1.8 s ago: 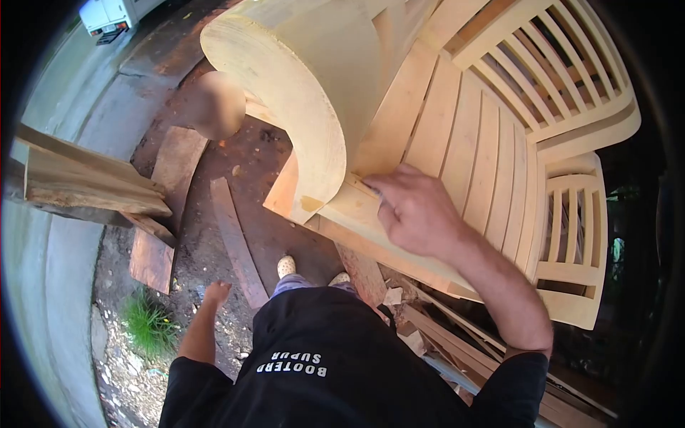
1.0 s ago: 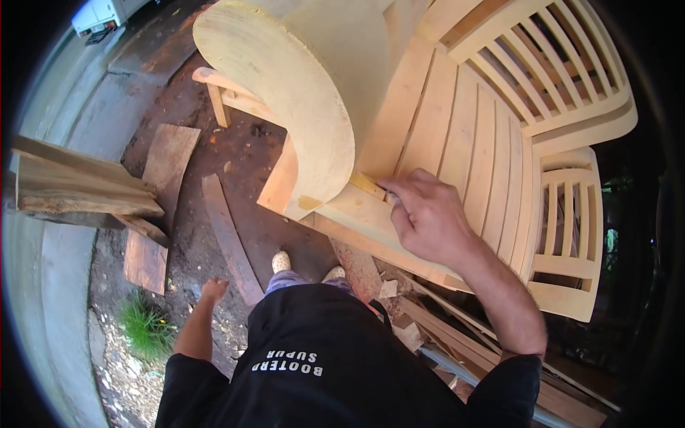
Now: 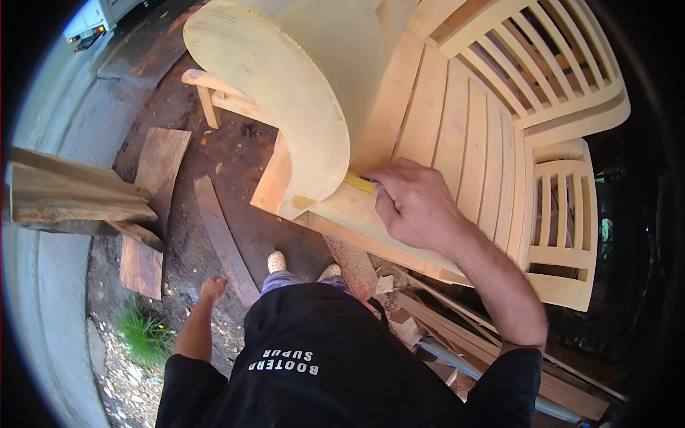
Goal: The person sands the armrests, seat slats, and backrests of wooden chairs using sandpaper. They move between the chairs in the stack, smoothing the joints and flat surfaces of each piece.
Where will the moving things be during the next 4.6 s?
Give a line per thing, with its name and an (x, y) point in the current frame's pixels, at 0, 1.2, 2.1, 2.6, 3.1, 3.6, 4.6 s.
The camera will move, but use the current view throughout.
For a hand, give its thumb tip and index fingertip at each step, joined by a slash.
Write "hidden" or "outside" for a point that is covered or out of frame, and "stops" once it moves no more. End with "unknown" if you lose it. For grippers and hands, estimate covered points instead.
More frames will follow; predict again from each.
flat putty scraper with yellow filler: (369, 183) (426, 217) (438, 208) (412, 215) (456, 220) (449, 239) (439, 235)
right hand: (382, 193)/(370, 177) (440, 233)/(429, 213) (445, 216)/(437, 202) (427, 228)/(415, 214) (467, 230)/(459, 218) (464, 257)/(457, 235) (452, 258)/(444, 237)

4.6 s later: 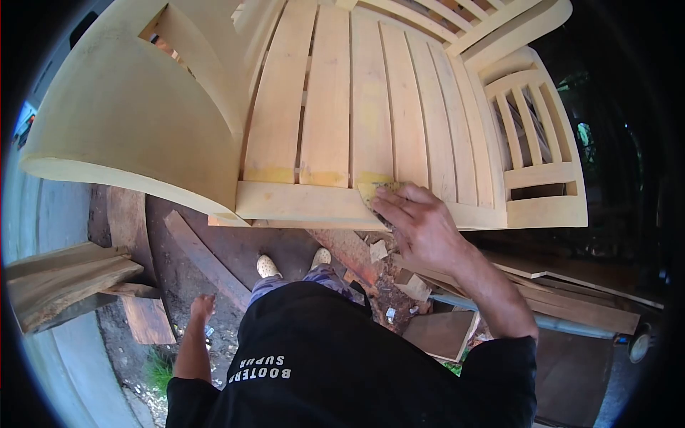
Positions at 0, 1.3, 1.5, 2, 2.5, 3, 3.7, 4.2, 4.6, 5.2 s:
flat putty scraper with yellow filler: (377, 199) (419, 157) (416, 157) (478, 202) (434, 228) (485, 238) (455, 229) (431, 221) (432, 183) (433, 196)
left hand: (212, 295)/(212, 298) (215, 290)/(214, 293) (214, 291)/(214, 295) (215, 294)/(215, 298) (207, 269)/(206, 275) (214, 280)/(213, 285) (221, 287)/(220, 292) (221, 281)/(220, 286) (221, 287)/(220, 290) (220, 288)/(220, 291)
right hand: (400, 219)/(382, 199) (428, 144)/(422, 141) (422, 145)/(418, 141) (477, 210)/(485, 185) (422, 252)/(424, 231) (490, 248)/(491, 233) (460, 225)/(459, 216) (443, 216)/(438, 207) (445, 192)/(433, 179) (449, 206)/(436, 193)

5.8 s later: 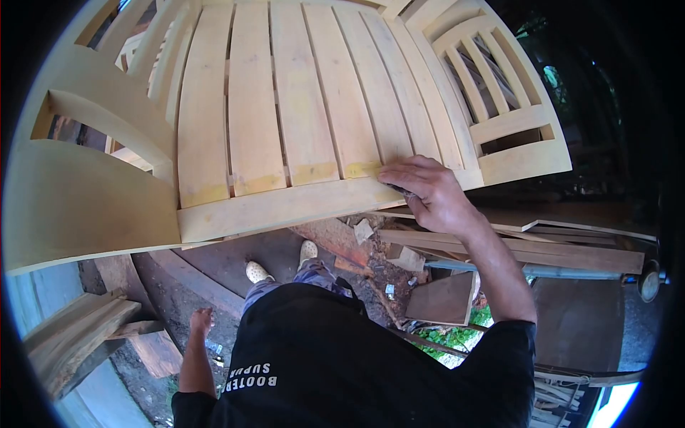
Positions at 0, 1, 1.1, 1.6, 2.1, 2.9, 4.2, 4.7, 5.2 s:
flat putty scraper with yellow filler: (396, 186) (439, 164) (435, 168) (437, 162) (418, 173) (428, 156) (374, 150) (355, 168) (412, 162)
right hand: (413, 190)/(386, 175) (455, 172)/(439, 160) (453, 175)/(436, 161) (451, 170)/(439, 157) (434, 178)/(418, 169) (437, 156)/(434, 150) (388, 154)/(380, 143) (374, 168)/(364, 158) (422, 162)/(416, 152)

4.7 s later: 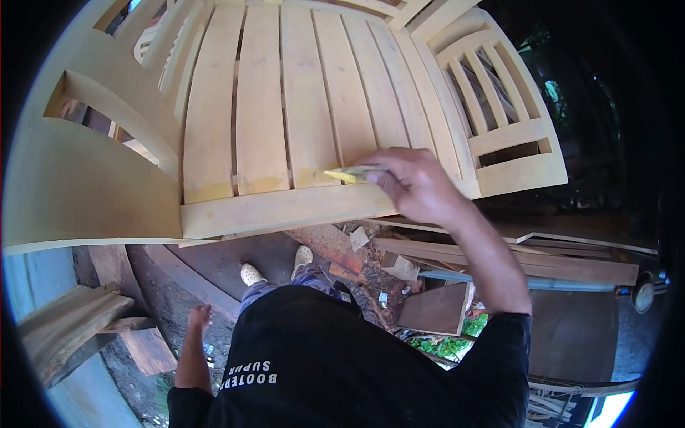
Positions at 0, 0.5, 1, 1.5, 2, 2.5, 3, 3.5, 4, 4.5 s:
flat putty scraper with yellow filler: (358, 173) (412, 170) (436, 190) (422, 201) (420, 212) (421, 202) (356, 176) (378, 149) (361, 143) (383, 125)
right hand: (376, 174)/(367, 164) (422, 170)/(417, 161) (447, 194)/(441, 186) (439, 213)/(426, 195) (419, 243)/(415, 217) (434, 212)/(419, 192) (377, 183)/(354, 172) (384, 132)/(384, 126) (365, 127)/(365, 123) (390, 105)/(385, 102)

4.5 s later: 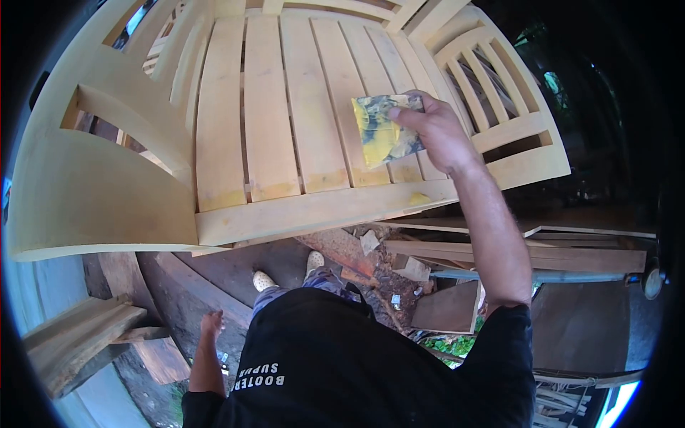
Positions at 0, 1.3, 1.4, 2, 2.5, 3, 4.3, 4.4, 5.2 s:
flat putty scraper with yellow filler: (386, 128) (461, 164) (463, 168) (447, 178) (470, 177) (472, 177) (458, 191) (466, 188) (444, 198)
left hand: (221, 311)/(221, 315) (315, 202)/(317, 199) (324, 195)/(326, 191) (320, 189)/(319, 180) (320, 189)/(319, 181) (321, 189)/(318, 180) (319, 190)/(316, 181) (319, 189)/(316, 179) (323, 190)/(325, 182)
right hand: (392, 109)/(387, 106) (473, 168)/(460, 161) (475, 170)/(461, 164) (460, 186)/(447, 174) (479, 181)/(468, 171) (479, 185)/(467, 174) (474, 193)/(461, 183) (479, 196)/(467, 184) (453, 206)/(447, 192)

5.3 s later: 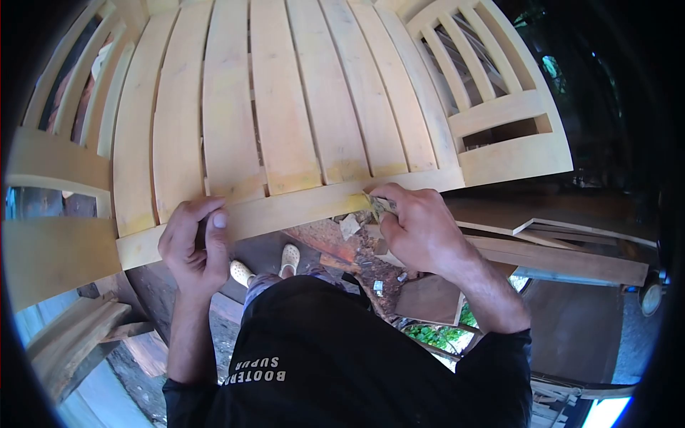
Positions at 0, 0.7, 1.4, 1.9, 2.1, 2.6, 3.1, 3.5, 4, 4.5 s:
flat putty scraper with yellow filler: (378, 205) (317, 208) (447, 164) (442, 182) (455, 169) (453, 177) (443, 179) (467, 147) (462, 158) (477, 147)
right hand: (392, 216)/(383, 198) (334, 215)/(313, 196) (465, 170)/(444, 156) (458, 186)/(441, 175) (473, 177)/(457, 163) (472, 183)/(457, 171) (458, 182)/(439, 174) (472, 149)/(468, 136) (465, 163)/(460, 151) (483, 143)/(483, 132)

